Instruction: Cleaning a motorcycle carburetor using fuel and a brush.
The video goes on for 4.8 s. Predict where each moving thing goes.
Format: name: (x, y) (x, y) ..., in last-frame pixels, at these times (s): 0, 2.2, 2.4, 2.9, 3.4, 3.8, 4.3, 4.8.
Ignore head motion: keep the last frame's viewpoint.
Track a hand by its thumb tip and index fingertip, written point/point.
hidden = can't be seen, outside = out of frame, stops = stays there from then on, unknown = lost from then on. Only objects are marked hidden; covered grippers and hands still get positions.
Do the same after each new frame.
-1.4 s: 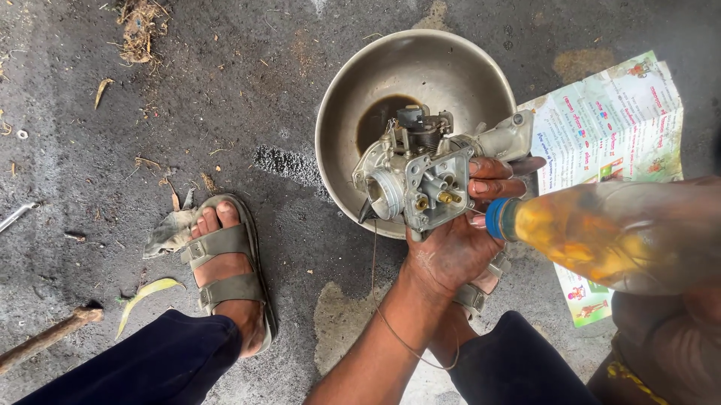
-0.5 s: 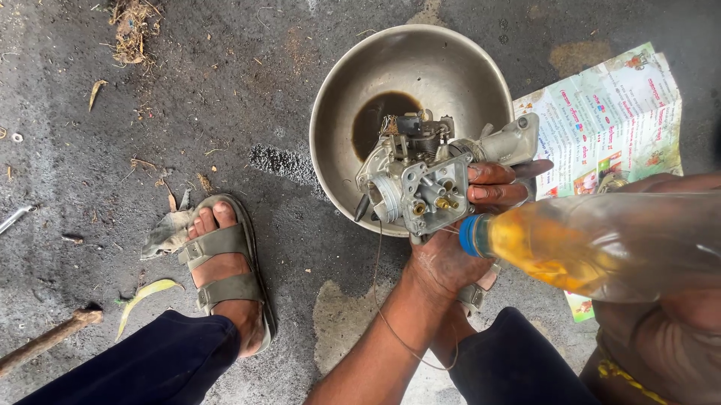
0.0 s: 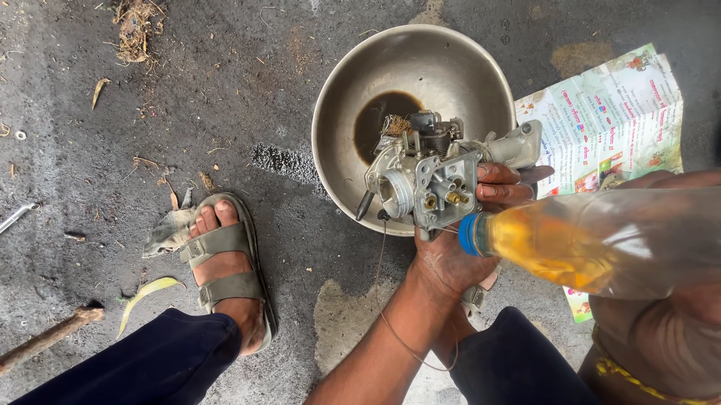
grey metal carburetor with cable: (436, 177) (450, 179) (450, 180) (456, 184) (455, 184) (447, 186) stops
clear plastic fuel bottle with blue cap: (620, 242) hidden hidden hidden (640, 199) (663, 208) (706, 225) (706, 225)
left hand: (450, 176)/(475, 178) (463, 182)/(497, 177) (467, 176)/(501, 178) (464, 178)/(508, 181) (465, 187)/(503, 187) (479, 184)/(500, 185) (482, 196)/(506, 192) (481, 194)/(502, 191)

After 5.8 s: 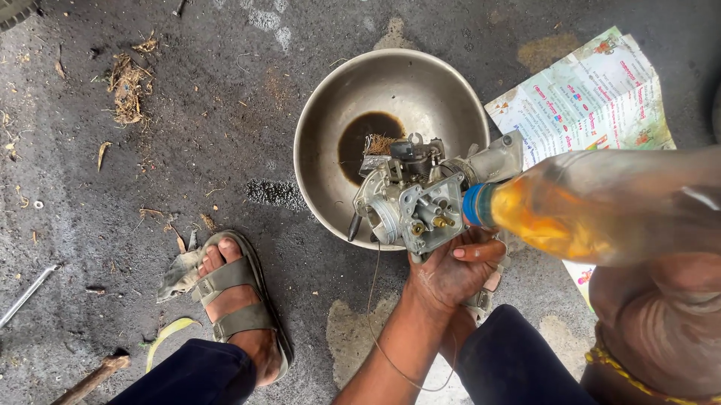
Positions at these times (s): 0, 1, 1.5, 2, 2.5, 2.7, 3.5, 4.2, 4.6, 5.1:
grey metal carburetor with cable: (421, 197) (420, 189) (414, 190) (406, 197) (407, 198) (405, 197) (406, 197) (387, 181) (374, 160) (373, 155)
clear plastic fuel bottle with blue cap: (622, 206) (611, 197) (603, 210) (597, 222) (584, 224) (583, 214) (586, 189) (591, 173) (606, 131) (604, 134)
left hand: (443, 198)/(460, 203) (435, 187)/(458, 194) (442, 190)/(459, 195) (441, 199)/(444, 213) (457, 201)/(450, 210) (457, 208)/(452, 209) (453, 196)/(475, 193) (409, 181)/(434, 182) (333, 134)/(342, 129) (338, 135)/(340, 127)
right hand: (643, 229)/(616, 195) (700, 214)/(641, 178) unknown

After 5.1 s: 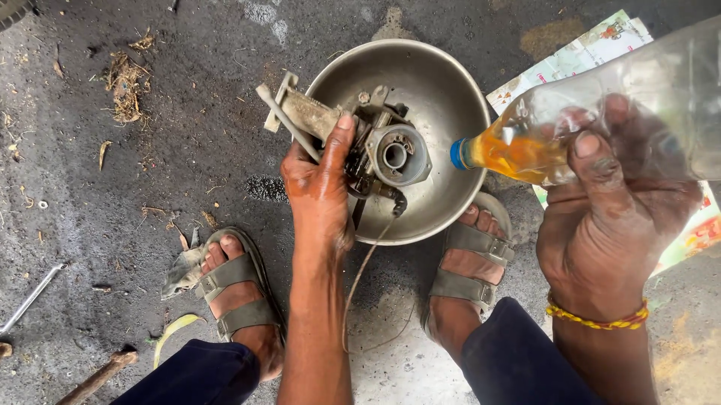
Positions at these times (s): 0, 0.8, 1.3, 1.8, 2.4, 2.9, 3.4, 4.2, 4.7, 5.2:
grey metal carburetor with cable: (377, 144) (346, 133) (353, 140) (318, 150) (395, 174) (413, 171) (429, 163) (429, 164) (413, 157) (406, 156)
clear plastic fuel bottle with blue cap: (620, 118) (625, 118) (667, 115) (655, 150) (644, 161) (640, 170) (654, 144) (650, 148) (651, 154) (633, 155)
left hand: (342, 123)/(344, 116) (305, 118)/(304, 134) (320, 133)/(323, 137) (311, 142)/(356, 126) (421, 186)/(446, 179) (451, 176)/(460, 177) (459, 177)/(463, 186) (463, 178)/(474, 183) (453, 178)/(465, 176) (436, 168)/(438, 176)
right hand: (587, 139)/(609, 117) (597, 145)/(614, 139) (602, 147)/(627, 118) (620, 217)/(621, 172) (663, 220)/(678, 164) (677, 231)/(650, 187) (704, 205)/(680, 162) (696, 206)/(667, 161) (668, 200)/(645, 158) (613, 192)/(629, 163)

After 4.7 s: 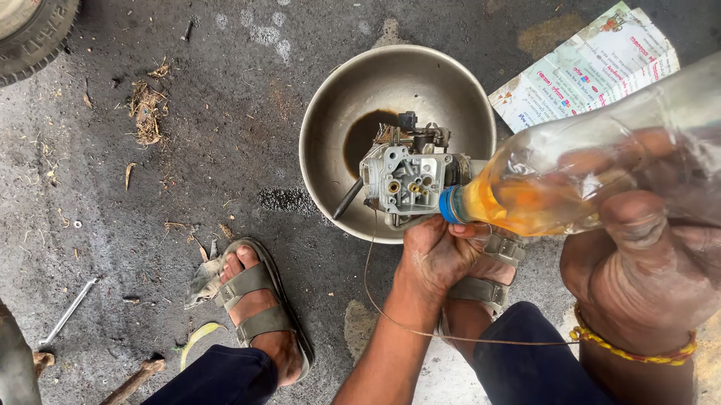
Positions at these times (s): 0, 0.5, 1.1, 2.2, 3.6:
left hand: (451, 190)/(462, 187) (432, 181)/(434, 189) (422, 175)/(433, 190) (432, 185)/(427, 191) (432, 181)/(444, 170)
right hand: (624, 209)/(611, 166) (587, 201)/(606, 169) (600, 221)/(605, 168) (571, 196)/(575, 177) (564, 202)/(573, 183)

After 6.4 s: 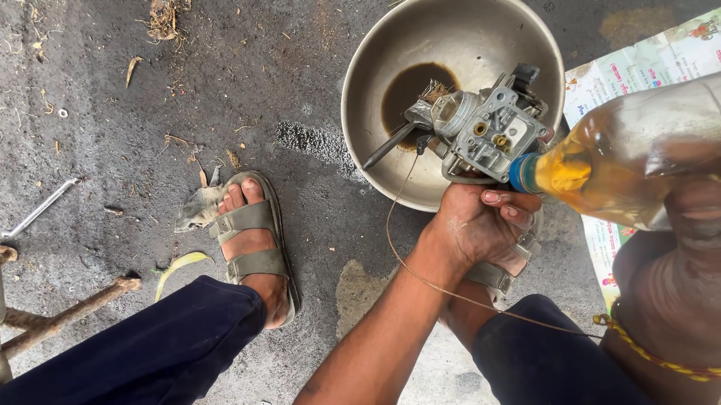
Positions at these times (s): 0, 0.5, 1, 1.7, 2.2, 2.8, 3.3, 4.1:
grey metal carburetor with cable: (490, 126) (486, 128) (449, 130) (468, 129) (496, 114) (488, 125) (490, 132) (484, 124)
left hand: (508, 159)/(519, 161) (505, 160)/(523, 155) (490, 152)/(525, 118) (476, 140)/(503, 144) (440, 82)/(463, 65) (448, 114)/(473, 107) (468, 131)/(492, 122) (443, 112)/(469, 105)

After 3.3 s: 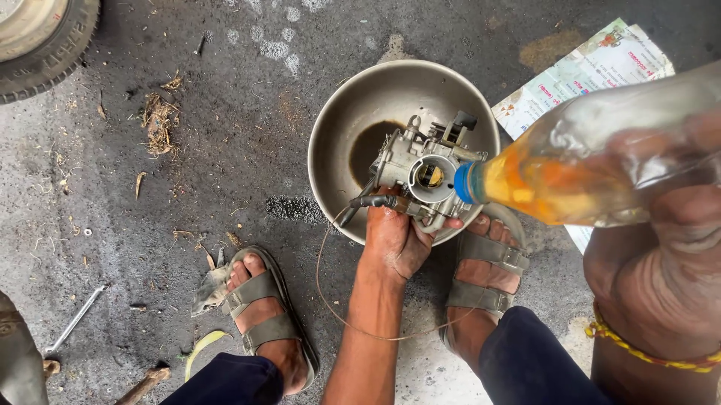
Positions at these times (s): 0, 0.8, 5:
grey metal carburetor with cable: (428, 171) (421, 166) (426, 151)
left hand: (408, 175)/(428, 162) (382, 164)/(405, 152) (450, 202)/(429, 160)

